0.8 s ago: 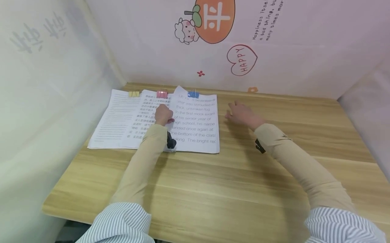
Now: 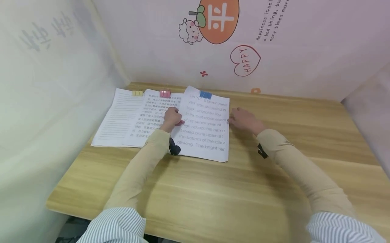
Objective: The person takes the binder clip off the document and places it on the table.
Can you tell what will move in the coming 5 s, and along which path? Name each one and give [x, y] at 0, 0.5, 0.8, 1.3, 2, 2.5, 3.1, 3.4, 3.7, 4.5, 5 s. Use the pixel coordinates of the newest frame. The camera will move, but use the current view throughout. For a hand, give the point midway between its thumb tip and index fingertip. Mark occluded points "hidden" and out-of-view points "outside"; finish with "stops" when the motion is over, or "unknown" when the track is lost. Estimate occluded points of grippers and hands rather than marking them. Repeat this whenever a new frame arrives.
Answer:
paper stack with large English text: [204, 125] [217, 129] [225, 131] [233, 135] [237, 137] [239, 142] [240, 145] [240, 146] [240, 147] [240, 149] [241, 151]
blue binder clip: [205, 95] [221, 96] [228, 98] [236, 102] [239, 103] [239, 108] [238, 110] stops
left hand: [183, 115] [198, 117] [206, 120] [213, 124] [216, 127] [216, 118] [224, 108] [230, 108] [233, 107] [245, 104] [245, 106]
right hand: [233, 118] [245, 118] [254, 120] [267, 119] [267, 122] [269, 126] [268, 128] [268, 127] [269, 128] [269, 130] [269, 131]

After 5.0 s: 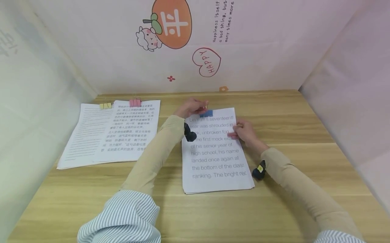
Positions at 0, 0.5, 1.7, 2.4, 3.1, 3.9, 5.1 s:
paper stack with large English text: [215, 148] [215, 149] [214, 151] [214, 152] [226, 146] [256, 138] [264, 138]
blue binder clip: [206, 113] [204, 110] [182, 107] stops
left hand: [212, 105] [209, 102] [186, 97] [183, 100] stops
right hand: [237, 126] [236, 127] [236, 128] [236, 128] [249, 122] [280, 119] [286, 121]

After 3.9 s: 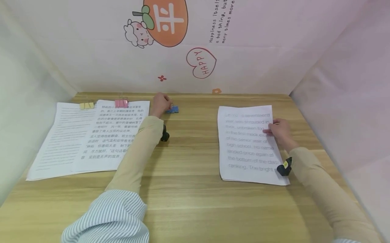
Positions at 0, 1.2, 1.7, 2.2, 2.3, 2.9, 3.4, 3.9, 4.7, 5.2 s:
paper stack with large English text: [250, 142] [257, 143] stops
paper stack with Chinese text: [113, 134] [113, 134] [113, 134] [113, 134] [113, 134] [115, 132] [116, 132] [116, 133] [116, 137] [123, 139]
left hand: [175, 103] [174, 104] [164, 97] unknown

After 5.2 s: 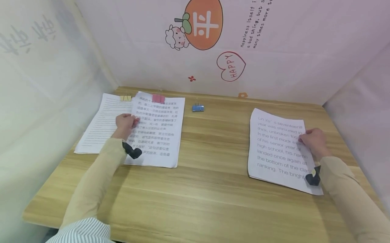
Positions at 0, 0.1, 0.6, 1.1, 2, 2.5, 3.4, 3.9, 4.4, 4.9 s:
paper stack with Chinese text: [155, 130] [157, 130] [168, 134] [177, 138] [190, 140] [196, 141] [201, 141] stops
pink binder clip: [158, 99] [160, 99] [171, 102] [179, 104] [191, 106] [196, 106] [200, 106] stops
left hand: [137, 116] [139, 116] [149, 119] [160, 122] [173, 124] [177, 125] [182, 125] stops
right hand: [309, 136] [308, 136] [309, 136] [309, 136] [309, 134] [304, 132] [276, 129] [260, 130] [248, 130] [236, 130]

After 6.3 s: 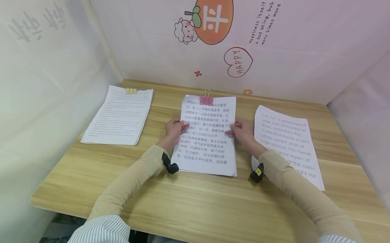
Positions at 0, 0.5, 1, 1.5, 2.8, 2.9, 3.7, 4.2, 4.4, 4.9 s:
paper stack with Chinese text: [207, 135] [208, 132] [209, 131] [209, 134] [211, 138] [211, 138] [210, 143] [210, 144] [212, 145] [212, 147]
pink binder clip: [207, 101] [208, 101] [207, 102] [207, 104] [206, 109] [207, 109] [206, 109] [208, 107] [208, 105] [205, 102]
left hand: [188, 121] [188, 117] [188, 112] [196, 97] [212, 98] [212, 98] [214, 99] [215, 98] [215, 96] [211, 91]
right hand: [234, 125] [234, 125] [235, 126] [235, 128] [236, 131] [236, 132] [238, 133] [239, 134] stops

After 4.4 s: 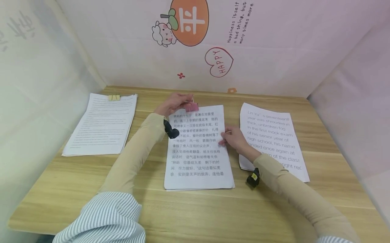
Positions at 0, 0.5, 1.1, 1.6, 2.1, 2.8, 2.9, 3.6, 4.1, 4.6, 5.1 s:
pink binder clip: [191, 107] [188, 103] [177, 102] [171, 104] stops
left hand: [197, 97] [194, 93] [182, 92] [174, 93] [176, 96] [175, 97] [175, 97] [172, 98] [142, 97] [97, 114] [90, 120]

